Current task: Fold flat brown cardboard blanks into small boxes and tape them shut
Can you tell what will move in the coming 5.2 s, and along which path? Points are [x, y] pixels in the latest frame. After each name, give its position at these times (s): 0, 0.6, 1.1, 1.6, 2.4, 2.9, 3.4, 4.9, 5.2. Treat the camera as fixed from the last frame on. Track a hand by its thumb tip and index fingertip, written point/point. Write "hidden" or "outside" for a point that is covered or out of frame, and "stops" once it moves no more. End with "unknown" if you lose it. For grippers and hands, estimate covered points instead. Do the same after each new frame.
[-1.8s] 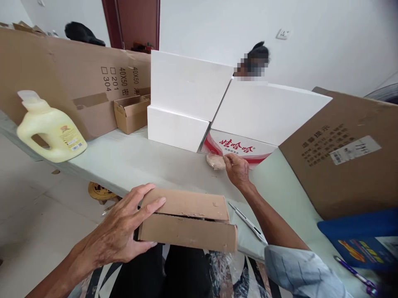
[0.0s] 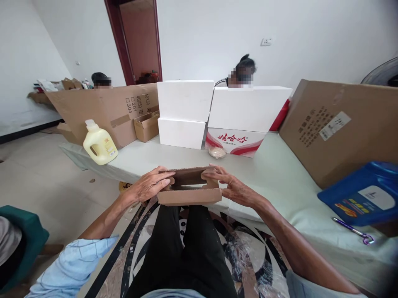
small brown cardboard box: [189, 187] [193, 186] [191, 186] [197, 183] [227, 181] [292, 158] [273, 149] stops
left hand: [169, 180]/[177, 174] [162, 198]/[170, 178] [163, 199]/[164, 174] [172, 183]/[156, 166] [176, 169]/[163, 157] [184, 232]/[183, 233] unknown
right hand: [211, 190]/[202, 176] [210, 198]/[205, 177] [215, 191]/[211, 172] [239, 182]/[224, 176] [247, 210]/[243, 216] [295, 178]/[289, 179] [273, 164]/[273, 161] [281, 212]/[277, 213] [280, 211]/[276, 212]

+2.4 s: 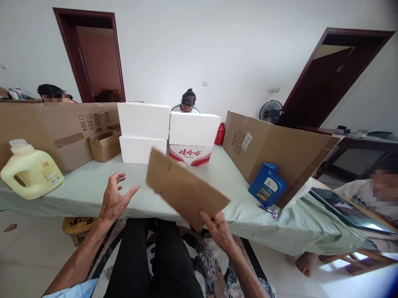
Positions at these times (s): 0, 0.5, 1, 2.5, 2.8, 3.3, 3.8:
small brown cardboard box: [185, 189] [228, 164] [217, 158] stops
left hand: [138, 185]/[124, 174] [151, 255]/[151, 256] unknown
right hand: [201, 211]/[200, 218] [231, 178]/[228, 180] [219, 169]/[219, 167] [228, 208]/[225, 209] stops

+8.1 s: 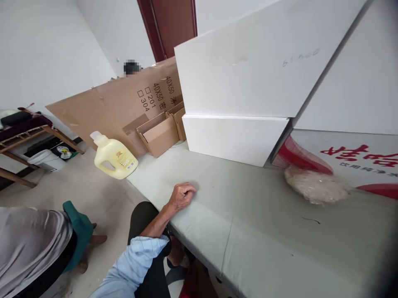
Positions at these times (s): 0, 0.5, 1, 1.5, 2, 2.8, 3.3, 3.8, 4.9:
small brown cardboard box: [159, 135] [157, 136] [162, 162] [211, 260] [230, 247] [232, 262] [243, 292] [235, 275] outside
left hand: [189, 192]/[197, 195] [156, 144]/[150, 131] [151, 165]/[152, 166] [169, 246]/[168, 255] [173, 249]/[171, 210] [184, 257]/[181, 239] [187, 285]/[185, 213] [184, 277]/[185, 208] outside/[164, 255]

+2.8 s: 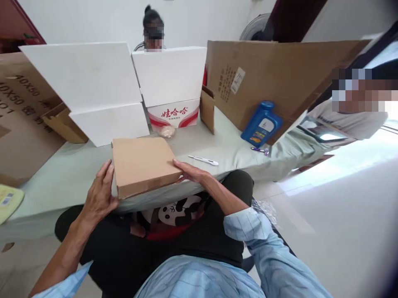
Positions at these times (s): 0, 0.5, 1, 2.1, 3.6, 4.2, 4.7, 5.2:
small brown cardboard box: [144, 165] [148, 165] [145, 165] [138, 170] [136, 175] stops
white utility knife: [204, 160] [204, 160] [204, 160] [165, 158] [150, 166] [151, 166] [189, 157] [192, 158]
left hand: [125, 188]/[112, 166] [131, 191]/[108, 156] [126, 185]/[108, 157] [132, 195]/[107, 182] [134, 201]/[110, 187] [134, 202]/[111, 188] [132, 202]/[108, 178] [127, 206]/[106, 178]
right hand: [170, 157]/[163, 163] [176, 153]/[167, 161] [166, 165]/[166, 159] [169, 159]/[167, 159] [152, 167]/[155, 165] [156, 162]/[163, 164] [190, 156]/[190, 155] [158, 163]/[152, 150]

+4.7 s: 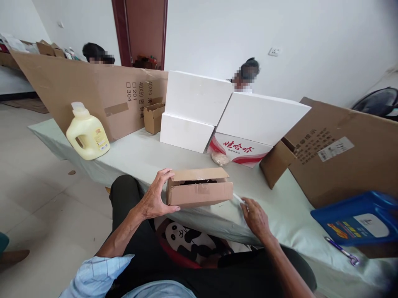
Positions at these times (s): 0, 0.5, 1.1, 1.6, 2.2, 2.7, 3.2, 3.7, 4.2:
small brown cardboard box: [199, 188] [198, 189] [203, 191] [193, 197] [200, 193] [195, 191] [193, 190] [193, 190] [197, 193]
white utility knife: [239, 199] [243, 203] [249, 208] stops
strip of clear tape: hidden hidden hidden hidden hidden hidden [196, 176] [199, 164] [211, 148]
left hand: [177, 206]/[175, 176] [172, 206]/[174, 175] [192, 199]/[196, 190] [194, 190]/[196, 189] [197, 178]/[198, 184] [195, 176]/[195, 182] [198, 176]/[194, 178] [204, 162]/[192, 161] [214, 146]/[212, 148]
right hand: [243, 200]/[241, 199] [221, 189]/[223, 176] [206, 197]/[207, 184] [194, 200]/[202, 186] [198, 197]/[205, 183] [198, 195]/[205, 183] [197, 197]/[205, 184] [197, 199]/[205, 187] [202, 207]/[206, 193]

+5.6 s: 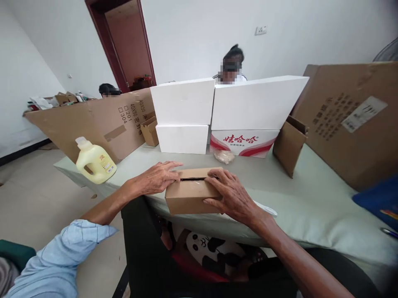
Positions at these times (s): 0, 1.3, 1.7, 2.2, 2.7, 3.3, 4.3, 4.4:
small brown cardboard box: [193, 191] [191, 195] [194, 193] [201, 192] [200, 192] [202, 183] outside outside
left hand: [174, 179]/[179, 186] [164, 204]/[180, 180] [171, 207]/[172, 175] [176, 207]/[171, 172] [177, 207]/[172, 173] [182, 182]/[161, 161] [182, 178]/[182, 170] [185, 187]/[185, 182]
right hand: [206, 197]/[205, 183] [210, 203]/[215, 203] [210, 196]/[218, 195] [228, 187]/[238, 187] [229, 199]/[237, 202] [233, 192]/[240, 176] outside [397, 164]/[388, 177]

